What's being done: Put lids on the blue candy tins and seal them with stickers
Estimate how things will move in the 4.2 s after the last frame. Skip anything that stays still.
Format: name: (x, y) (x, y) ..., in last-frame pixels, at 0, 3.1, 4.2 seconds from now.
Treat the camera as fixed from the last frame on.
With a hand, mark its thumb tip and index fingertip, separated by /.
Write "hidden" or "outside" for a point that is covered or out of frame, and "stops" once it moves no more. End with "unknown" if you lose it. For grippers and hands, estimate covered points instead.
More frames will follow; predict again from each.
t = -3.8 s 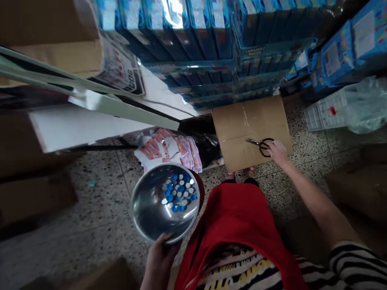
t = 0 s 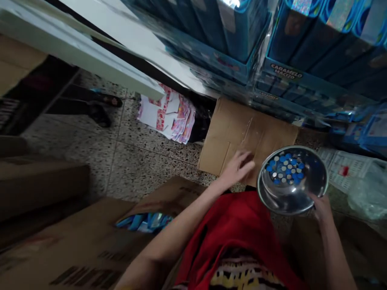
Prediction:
steel bowl with red outside: (293, 180) (291, 187) (228, 179)
cardboard box of blue lids: (247, 143) hidden (239, 165)
right hand: (303, 191)/(306, 188) (296, 205)/(299, 202) (276, 165)/(272, 167)

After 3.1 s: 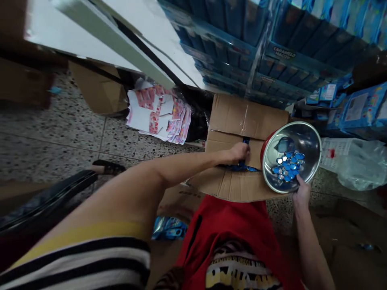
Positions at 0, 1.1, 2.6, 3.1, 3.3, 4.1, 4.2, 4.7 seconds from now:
steel bowl with red outside: (291, 157) (235, 160) stops
black-handled scissors: hidden hidden hidden (282, 159) (284, 157) (272, 128) (224, 130) (187, 146)
right hand: (297, 173)/(298, 172) (275, 144)/(272, 147) (317, 83)/(304, 88) (282, 162)/(287, 157) (282, 160)/(286, 154) (249, 126)/(250, 123) (220, 132)/(224, 130) (179, 146)/(191, 149)

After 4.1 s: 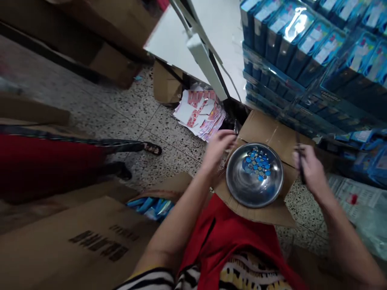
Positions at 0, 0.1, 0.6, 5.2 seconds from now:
steel bowl with red outside: (255, 175) (255, 175) (255, 175) (277, 150)
black-handled scissors: (300, 159) (257, 147) (217, 150) hidden
left hand: (236, 139)/(234, 136) (193, 132)/(189, 129) (213, 140)/(209, 152) unknown
right hand: (280, 151)/(279, 147) (254, 149)/(256, 147) (211, 148)/(219, 153) (309, 165)/(305, 158)

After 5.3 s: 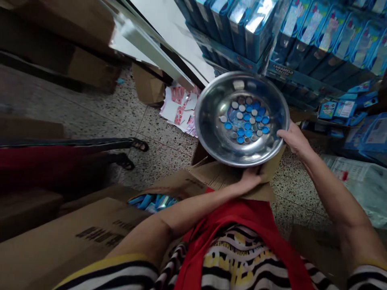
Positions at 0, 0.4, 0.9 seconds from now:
steel bowl with red outside: (242, 119) (246, 125) (234, 109)
cardboard box of blue lids: (242, 149) (250, 147) (239, 142)
left hand: (277, 179)/(277, 175) (251, 182)/(244, 179) (213, 122)/(208, 115)
right hand: (275, 134)/(273, 125) (276, 126)/(275, 124) (261, 105)/(258, 98)

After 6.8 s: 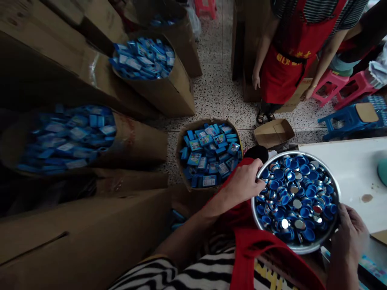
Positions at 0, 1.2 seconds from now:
steel bowl with red outside: (296, 201) (203, 8)
left hand: (257, 181)/(261, 175) outside/(179, 3)

